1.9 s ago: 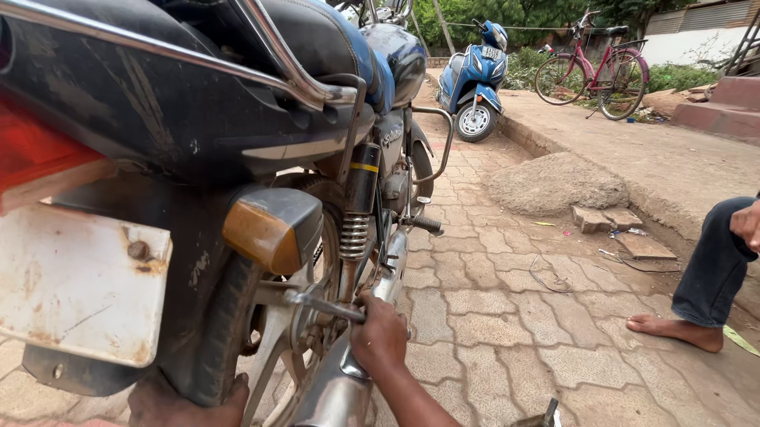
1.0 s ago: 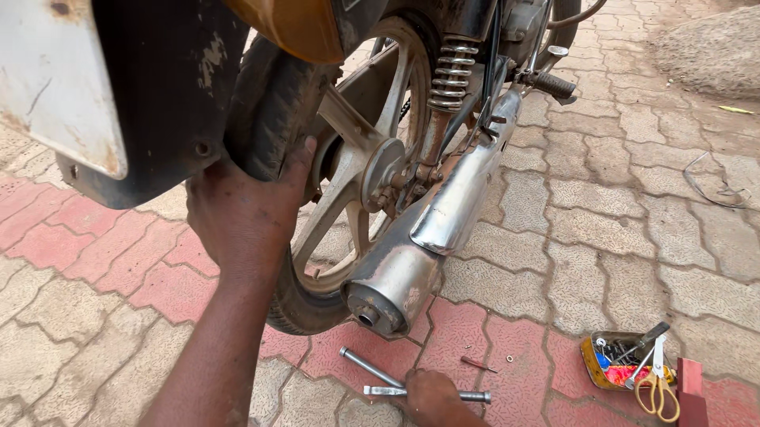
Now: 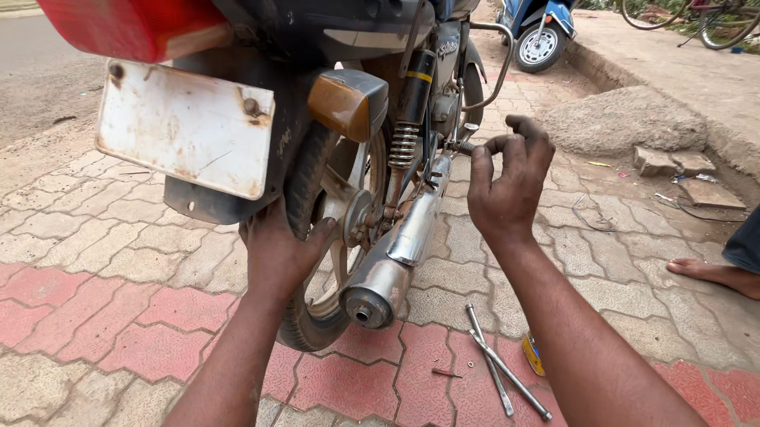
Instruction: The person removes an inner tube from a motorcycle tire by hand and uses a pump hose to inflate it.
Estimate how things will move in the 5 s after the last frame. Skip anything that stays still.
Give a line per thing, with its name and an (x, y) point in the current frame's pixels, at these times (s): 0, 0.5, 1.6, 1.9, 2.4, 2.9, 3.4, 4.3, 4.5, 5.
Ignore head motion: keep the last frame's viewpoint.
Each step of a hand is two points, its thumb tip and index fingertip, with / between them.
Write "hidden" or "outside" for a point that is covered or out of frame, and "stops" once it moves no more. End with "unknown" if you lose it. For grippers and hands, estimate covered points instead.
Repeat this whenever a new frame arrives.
motorcycle rear wheel with tire: (330, 219) (319, 227) (319, 227) (319, 227) (337, 209) (336, 211) (337, 214) (342, 208) (347, 209) (350, 210)
left hand: (333, 219)/(275, 172) (353, 353)/(331, 327) (372, 331)/(352, 325) (371, 300)/(346, 297) (287, 270)/(229, 273) (272, 264)/(237, 264) (306, 271)/(246, 268) (304, 236)/(249, 242) (301, 217)/(252, 231) (332, 352)/(266, 339)
right hand: (480, 147)/(491, 149) (439, 135)/(466, 112) (456, 83)/(487, 58) (523, 60)/(558, 24) (434, 320)/(416, 301) (332, 341)/(329, 293) (296, 355)/(305, 292) (303, 355)/(311, 298) (295, 339)/(307, 294) (352, 372)/(346, 344)

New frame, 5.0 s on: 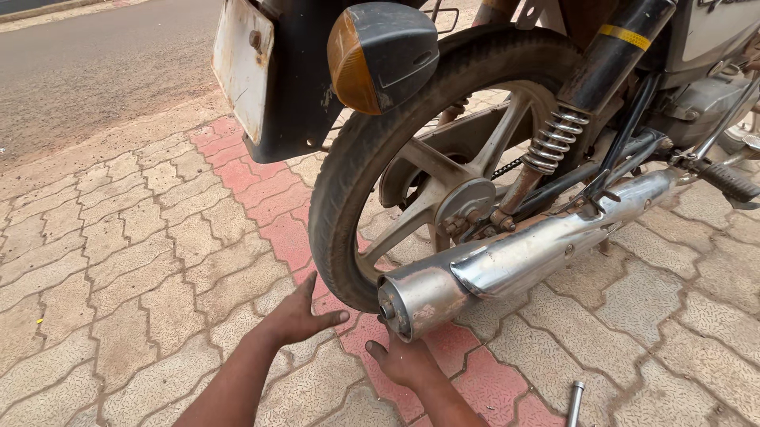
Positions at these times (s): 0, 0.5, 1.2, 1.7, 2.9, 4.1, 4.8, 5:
left hand: (350, 316)/(314, 269) (366, 205)/(317, 162) (353, 246)/(314, 232) (348, 247)/(303, 232) (362, 298)/(359, 291) (359, 282)/(353, 273) (350, 280)/(354, 261) (354, 275)/(355, 264)
right hand: (369, 345)/(385, 318) (384, 326)/(393, 311) (336, 318)/(370, 268) (337, 311)/(340, 274) (373, 291)/(384, 270) (341, 303)/(354, 272) (365, 280)/(370, 267) (367, 281)/(379, 267)

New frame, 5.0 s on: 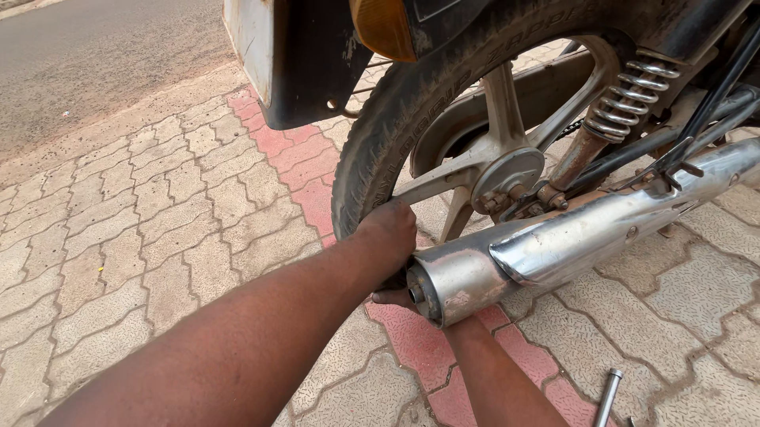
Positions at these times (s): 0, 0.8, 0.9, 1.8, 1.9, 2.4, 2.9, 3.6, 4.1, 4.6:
motorcycle rear wheel with tire: (487, 164) (509, 161) (517, 157) (505, 156) (507, 154) (503, 154) (512, 161) (519, 159) (528, 150) (513, 152)
left hand: (387, 255)/(388, 244) (381, 217)/(397, 201) (395, 214)/(400, 202) (422, 220)/(441, 200) (415, 224)/(435, 205) (458, 189)/(454, 169) (457, 197)/(456, 183) (443, 213)/(441, 198) (460, 167)/(433, 92) (475, 92)/(465, 61)
right hand: (400, 262)/(414, 247) (475, 224)/(449, 199) (476, 189)/(458, 173) (430, 172)/(421, 171) (427, 172)/(420, 171) (412, 199)/(409, 192) (417, 180)/(404, 182) (428, 145)/(409, 153) (460, 132)/(418, 137) (476, 122)/(422, 134)

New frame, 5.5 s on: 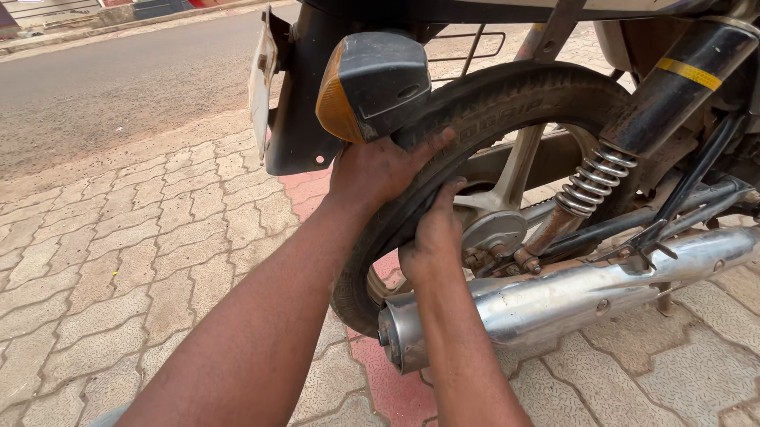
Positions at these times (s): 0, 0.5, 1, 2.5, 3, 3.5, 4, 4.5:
black rubber inner tube: (404, 229) (416, 220) (419, 211) (409, 252) (403, 253) (409, 266) (404, 259) (399, 257)
left hand: (447, 146)/(403, 125) (439, 155)/(401, 155) (455, 150)/(431, 120) (498, 114)/(453, 75) (500, 117)/(454, 75) (491, 125)/(456, 95) (472, 136)/(437, 117) (482, 125)/(440, 113)
right hand: (463, 177)/(416, 174) (475, 186)/(440, 183) (489, 151)/(426, 136) (426, 185)/(408, 171) (448, 177)/(399, 174) (445, 191)/(417, 192) (437, 182)/(417, 185) (464, 170)/(410, 180)

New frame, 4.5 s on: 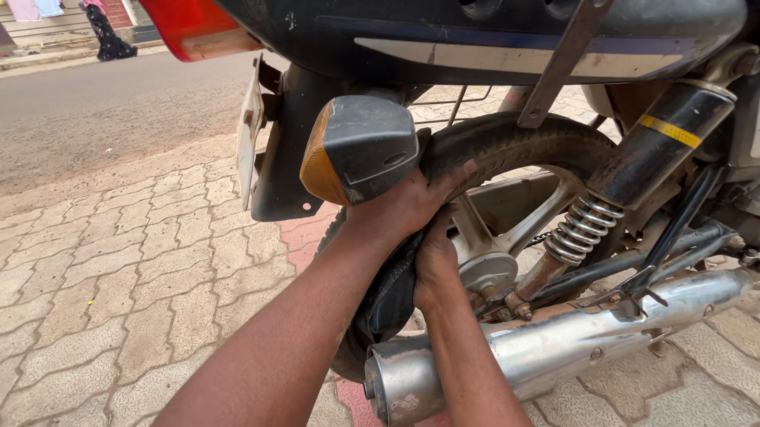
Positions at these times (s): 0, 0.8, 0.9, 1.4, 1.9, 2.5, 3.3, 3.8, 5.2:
motorcycle rear wheel with tire: (469, 255) (470, 249) (470, 250) (484, 256) (478, 261) (440, 271) (446, 266) (455, 264) (440, 274)
black rubber inner tube: (389, 294) (418, 291) (417, 293) (414, 290) (409, 296) (365, 302) hidden hidden hidden
left hand: (474, 167)/(432, 150) (445, 189)/(414, 175) (445, 184)/(418, 167) (481, 169)/(438, 122) (468, 175)/(425, 142) (400, 245)/(362, 187) (368, 330)/(335, 292) (370, 333)/(329, 297) (405, 261)/(342, 208)
right hand: (456, 208)/(403, 213) (441, 209)/(422, 204) (410, 225)/(402, 219) (409, 273)/(443, 252) (415, 284)/(417, 291) (325, 342)/(378, 305) (460, 366)/(479, 335) (426, 359)/(437, 330) (413, 353)/(424, 339)

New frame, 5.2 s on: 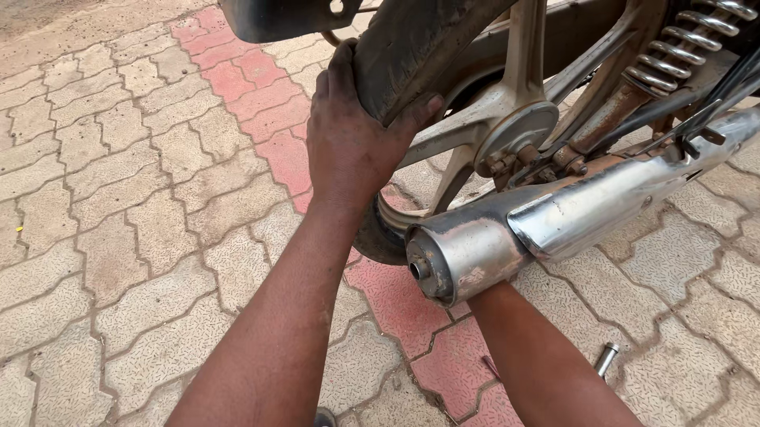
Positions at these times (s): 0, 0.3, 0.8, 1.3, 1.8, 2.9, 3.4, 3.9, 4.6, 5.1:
black rubber inner tube: hidden hidden hidden (547, 269) (516, 265) (526, 269) (529, 274) (525, 269) (523, 267) (544, 292)
left hand: (440, 113)/(343, 43) (414, 112)/(326, 56) (393, 160)/(314, 125) (385, 171)/(311, 140) (440, 91)/(358, 18) (462, 59)/outside (387, 144)/(307, 96) (404, 117)/(328, 71) (450, 70)/(367, 15) (455, 81)/(368, 21)
right hand: (416, 237)/(423, 222) (426, 246)/(434, 224) (432, 225)/(437, 216) (485, 310)/(483, 289) (437, 227)/(444, 216) (435, 240)/(452, 222) (445, 277)/(448, 259) (463, 310)/(482, 274) (441, 257)/(451, 236) (476, 343)/(493, 311)

